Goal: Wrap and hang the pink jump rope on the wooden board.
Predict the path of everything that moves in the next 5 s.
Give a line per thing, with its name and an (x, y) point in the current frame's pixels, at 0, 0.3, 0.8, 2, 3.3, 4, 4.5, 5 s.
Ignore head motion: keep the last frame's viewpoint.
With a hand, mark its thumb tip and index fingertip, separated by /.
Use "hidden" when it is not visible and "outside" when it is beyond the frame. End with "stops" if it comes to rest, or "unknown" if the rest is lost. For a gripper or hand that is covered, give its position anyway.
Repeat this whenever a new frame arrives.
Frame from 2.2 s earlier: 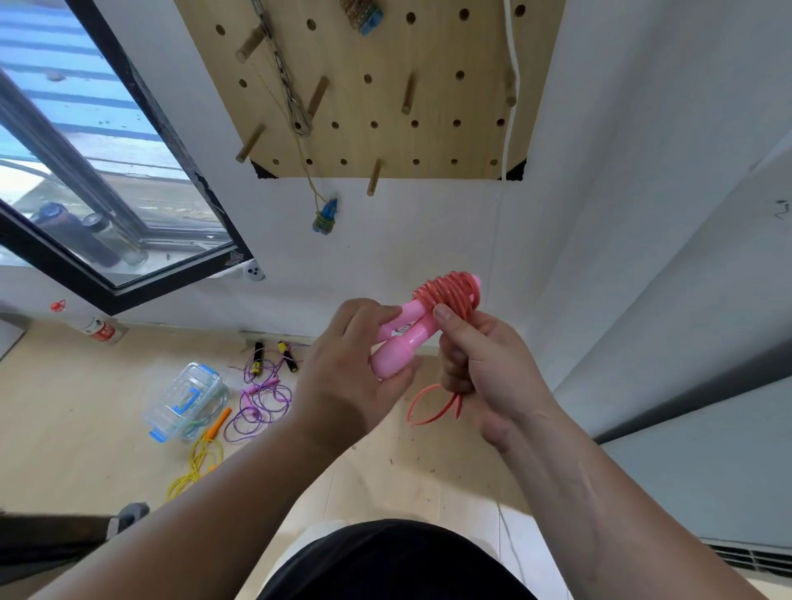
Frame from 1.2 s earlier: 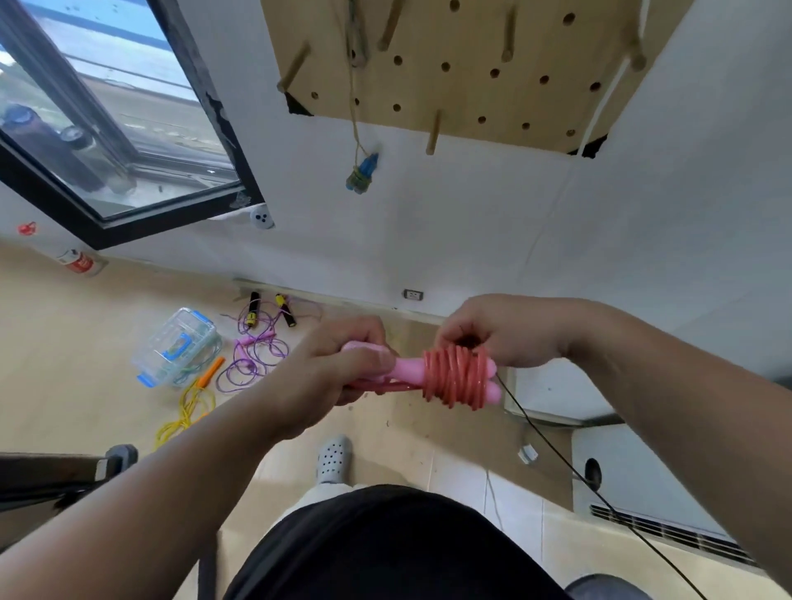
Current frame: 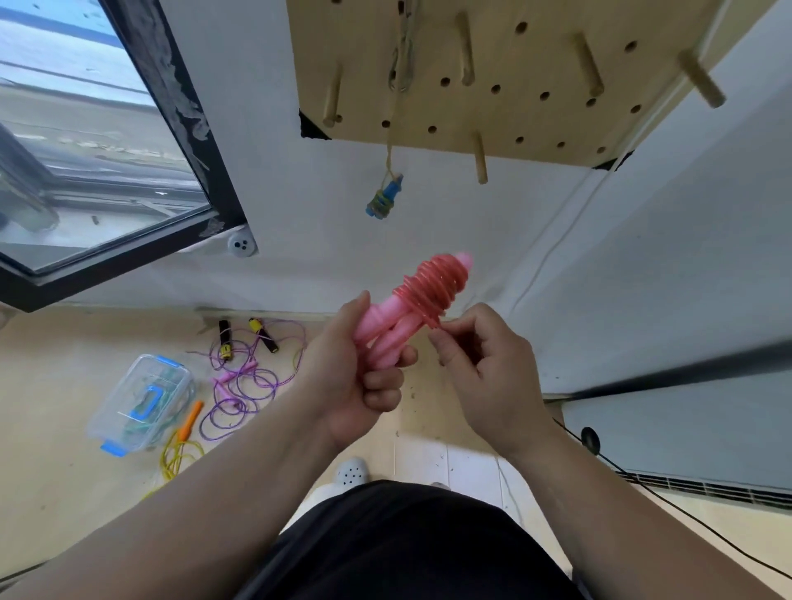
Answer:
pink jump rope: (415, 303) (445, 308) (442, 278) (451, 276) (405, 311) (413, 320) (418, 335) (446, 335)
left hand: (372, 295)/(408, 322) (399, 302)/(431, 351) (436, 323)/(416, 313) (401, 284)/(430, 339) (390, 237)/(423, 280) (443, 324)/(445, 283) (443, 318)/(440, 281) (458, 332)/(473, 322)
right hand: (432, 330)/(444, 342) (453, 336)/(440, 327) (447, 301)/(432, 306) (483, 279)/(449, 286) (500, 272)/(484, 296) (441, 307)/(452, 313) (448, 333)/(457, 317) (474, 319)/(464, 300)

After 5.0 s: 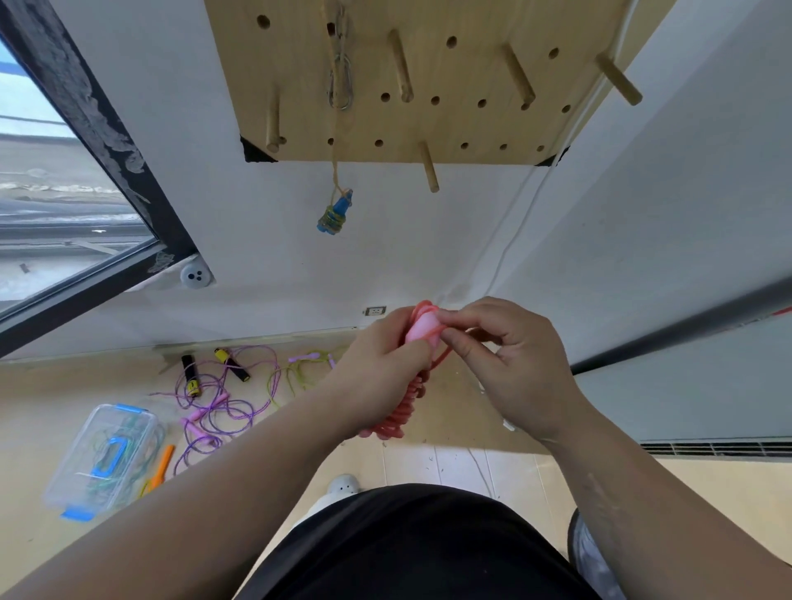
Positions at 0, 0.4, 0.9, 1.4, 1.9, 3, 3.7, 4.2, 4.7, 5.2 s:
pink jump rope: (418, 353) (440, 349) (440, 343) (438, 371) (451, 364) (461, 362) (440, 386) (450, 348) (442, 362) (422, 355)
left hand: (429, 348)/(443, 336) (443, 365)/(437, 350) (481, 349)/(462, 337) (447, 390)/(451, 337) (453, 373)/(440, 363) (471, 365)/(457, 353) (452, 318)/(461, 343) (459, 353)/(465, 336) (438, 299)/(453, 322) (422, 292)/(430, 320)
right hand: (443, 334)/(431, 317) (462, 342)/(465, 333) (462, 331)/(451, 318) (459, 367)/(458, 359) (476, 333)/(481, 333) (492, 343)/(485, 342) (464, 345)/(469, 350) (468, 343)/(473, 344) (492, 311)/(487, 282) (476, 354)/(486, 363)

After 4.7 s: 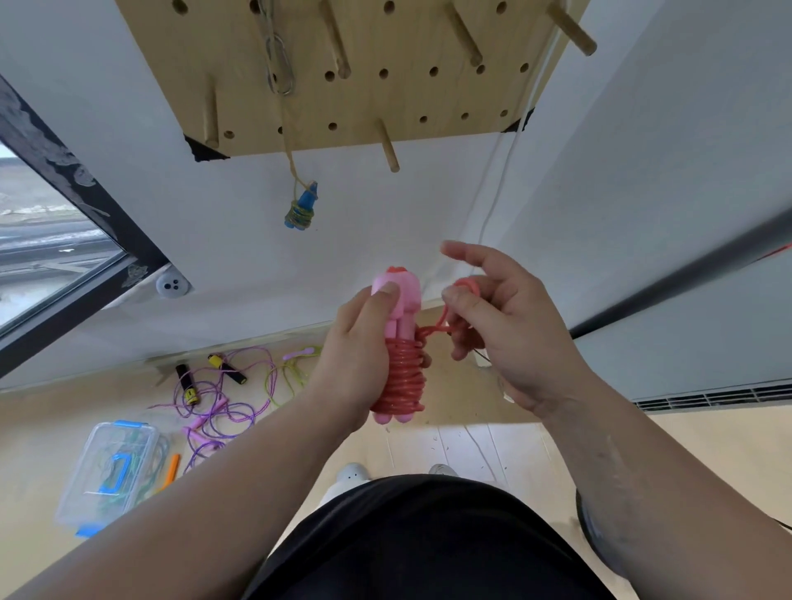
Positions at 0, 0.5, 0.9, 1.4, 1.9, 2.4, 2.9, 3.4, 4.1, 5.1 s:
pink jump rope: (402, 349) (382, 343) (412, 314) (422, 332) (415, 332) (401, 354) (404, 353) (412, 324) (543, 312) (591, 262)
left hand: (391, 284)/(413, 306) (375, 279)/(389, 306) (419, 300)/(421, 307) (437, 340)/(412, 275) (442, 353)/(413, 284) (409, 291)/(403, 322) (408, 284)/(407, 315) (417, 294)/(411, 285) (535, 259)/(534, 268) (574, 210)/(582, 224)
right hand: (448, 291)/(439, 260) (435, 337)/(448, 344) (431, 303)/(432, 327) (442, 319)/(444, 322) (433, 328)/(435, 319) (433, 303)/(421, 296) (431, 311)/(422, 305) (442, 290)/(439, 281) (556, 274)/(559, 276) (620, 252)/(612, 249)

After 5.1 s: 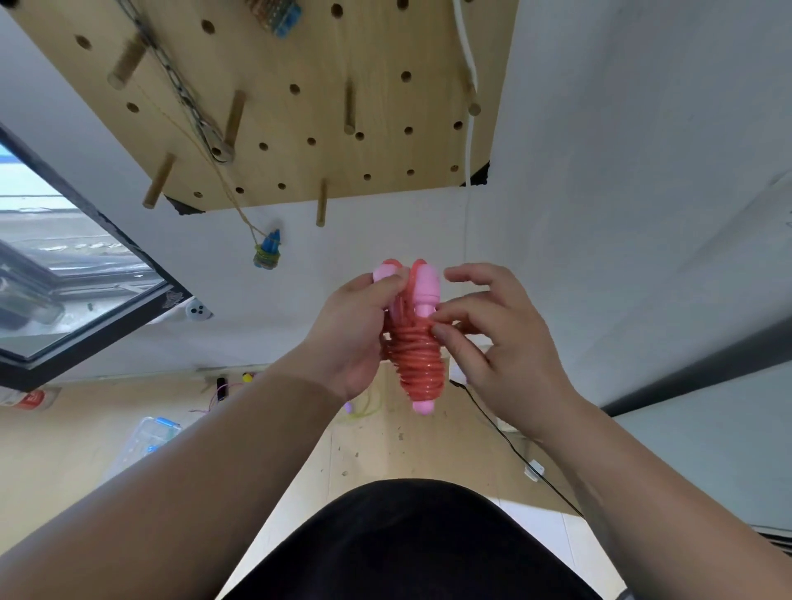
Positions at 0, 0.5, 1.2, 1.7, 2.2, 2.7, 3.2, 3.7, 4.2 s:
pink jump rope: (415, 334) (366, 344) (222, 281) (207, 253) (210, 242) (213, 225) (207, 196) (195, 196) (171, 185)
left hand: (404, 276)/(419, 290) (333, 285)/(333, 279) (143, 253)/(147, 230) (135, 217)/(139, 217) (142, 203)/(139, 201) (150, 189)/(148, 181) (149, 165)/(142, 170) (118, 135)/(113, 127) (241, 264)/(227, 249)
right hand: (441, 326)/(435, 322) (349, 304)/(350, 308) (165, 239)/(160, 244) (148, 210)/(141, 213) (153, 194)/(148, 196) (162, 182)/(163, 182) (156, 158)/(164, 172) (146, 107)/(170, 104) (165, 113)/(167, 126)

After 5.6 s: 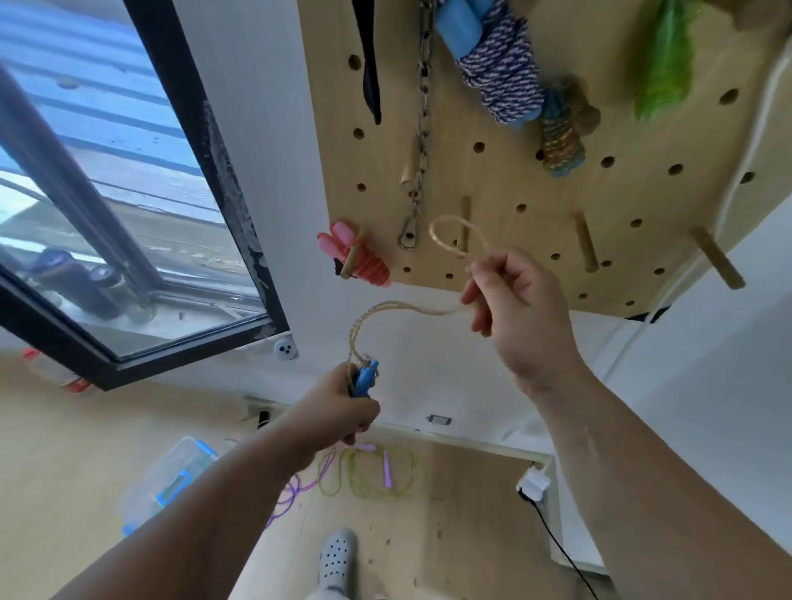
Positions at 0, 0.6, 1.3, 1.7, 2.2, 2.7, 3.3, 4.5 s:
blue-handled jump rope with tan and green cord: (363, 382) (502, 476) (523, 498) (531, 569) (581, 558) (540, 488) (565, 590) outside
left hand: (372, 415)/(373, 392) (510, 514)/(522, 497) (537, 508)/(528, 504) (542, 545)/(565, 584) (648, 586)/(625, 539) (541, 478)/(587, 491) (553, 562)/(578, 596) outside
right hand: (481, 266)/(472, 285) (543, 489)/(507, 472) (601, 530)/(613, 579) (582, 596)/outside (591, 507)/(619, 546) (587, 537)/(571, 565) outside (676, 595)/(677, 597)

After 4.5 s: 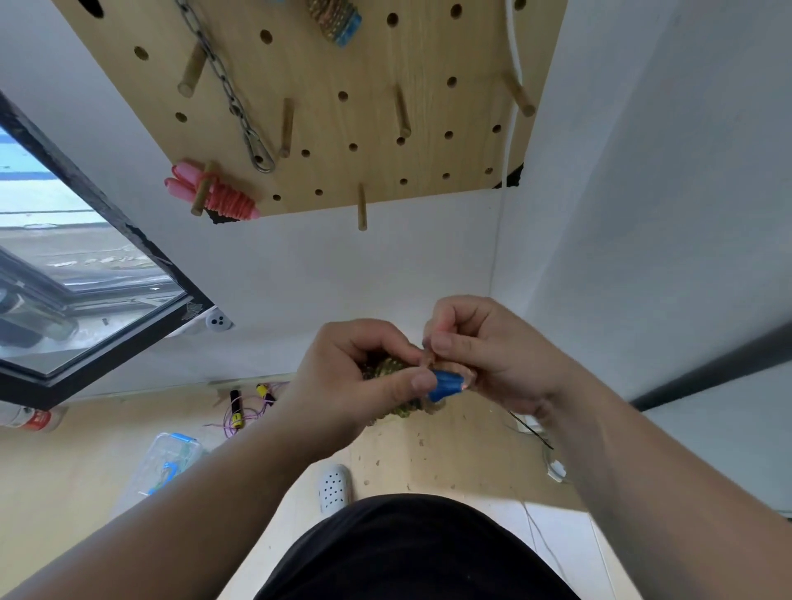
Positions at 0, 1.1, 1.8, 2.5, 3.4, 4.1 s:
blue-handled jump rope with tan and green cord: (418, 381) (385, 360) (389, 353) (391, 371) (403, 357) (406, 362)
left hand: (436, 375)/(428, 370) (397, 317)/(424, 338) (388, 302)/(420, 330) (398, 312)/(421, 339) (407, 294)/(418, 325) (415, 310)/(425, 324)
right hand: (417, 344)/(437, 352) (403, 353)/(399, 358) (404, 348)/(404, 355) (413, 345)/(409, 343) (422, 318)/(407, 309) (428, 327)/(424, 332)

